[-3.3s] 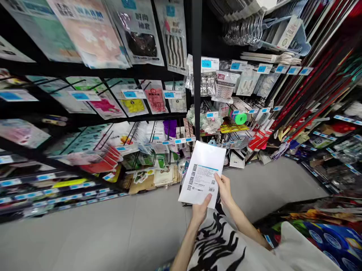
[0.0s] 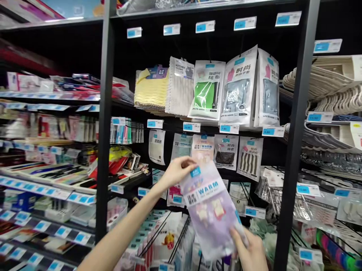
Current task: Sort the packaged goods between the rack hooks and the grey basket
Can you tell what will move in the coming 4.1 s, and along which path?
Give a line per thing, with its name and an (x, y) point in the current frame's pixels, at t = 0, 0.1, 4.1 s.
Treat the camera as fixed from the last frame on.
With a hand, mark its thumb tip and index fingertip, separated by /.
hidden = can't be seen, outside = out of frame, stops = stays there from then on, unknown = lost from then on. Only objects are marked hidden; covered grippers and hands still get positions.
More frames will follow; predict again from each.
purple hot water bag packet: (212, 211) (208, 196) hidden
left hand: (198, 166)/(197, 165) (195, 154)/(194, 155) unknown

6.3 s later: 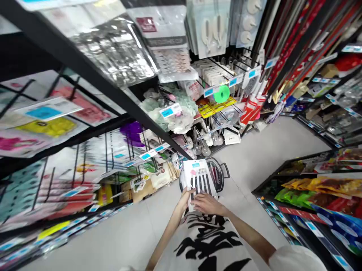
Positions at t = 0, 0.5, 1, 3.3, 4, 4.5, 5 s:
bunch of black-striped sleeve packets: (199, 183) (195, 189) (198, 183) (195, 181) (202, 179) (175, 186) (186, 186)
left hand: (197, 188)/(195, 184) (194, 194)/(193, 190) (190, 191)/(189, 186) (185, 185)/(187, 178) (184, 187)/(185, 183) unknown
right hand: (195, 208)/(191, 206) (205, 193)/(209, 184) (207, 187)/(209, 185) (203, 172)/(204, 177) (214, 174)/(210, 178) (186, 193)/(180, 189) (198, 180)/(200, 182)

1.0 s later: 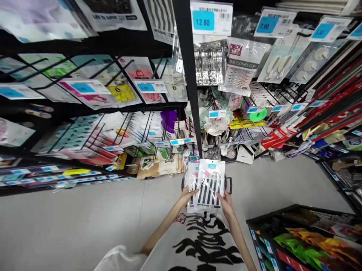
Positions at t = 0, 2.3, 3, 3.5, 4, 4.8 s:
bunch of black-striped sleeve packets: (208, 186) (210, 182) (216, 184) (196, 180) (203, 184) (210, 179)
left hand: (199, 190)/(197, 186) (201, 182)/(202, 177) (198, 184)/(198, 180) unknown
right hand: (215, 193)/(217, 193) (221, 177)/(218, 182) (230, 184)/(223, 186) (205, 190)/(199, 185) (217, 182)/(216, 185) (225, 182)/(224, 188)

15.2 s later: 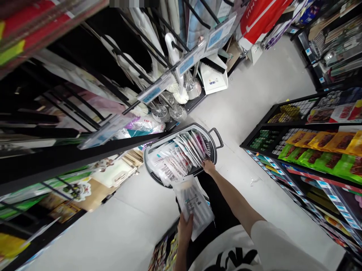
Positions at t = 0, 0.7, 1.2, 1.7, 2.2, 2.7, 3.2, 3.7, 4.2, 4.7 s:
black-striped sleeve packet: (193, 205) (186, 221) outside hidden hidden hidden hidden hidden hidden hidden
left hand: (190, 214)/(189, 210) (190, 233)/(170, 217) outside unknown
right hand: (203, 164)/(203, 163) (244, 175)/(234, 170) unknown

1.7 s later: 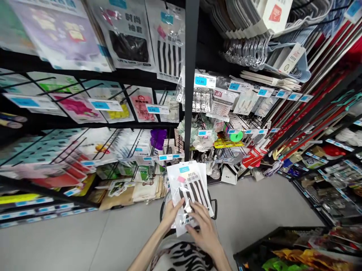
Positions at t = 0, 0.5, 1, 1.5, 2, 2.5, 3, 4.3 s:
black-striped sleeve packet: (201, 185) (212, 179) (187, 186) (193, 184) (211, 182) (204, 176) (199, 179) (235, 181)
brown-striped sleeve packet: (188, 196) (195, 193) (215, 182) (226, 174) (193, 183) (216, 177) (216, 172) (179, 186)
right hand: (188, 224)/(187, 213) (208, 207)/(213, 202) (228, 202)/(229, 203) (218, 207)/(217, 199) (192, 220)/(186, 205) (218, 198)/(217, 193) (208, 199)/(212, 189) (245, 192)/(241, 189)

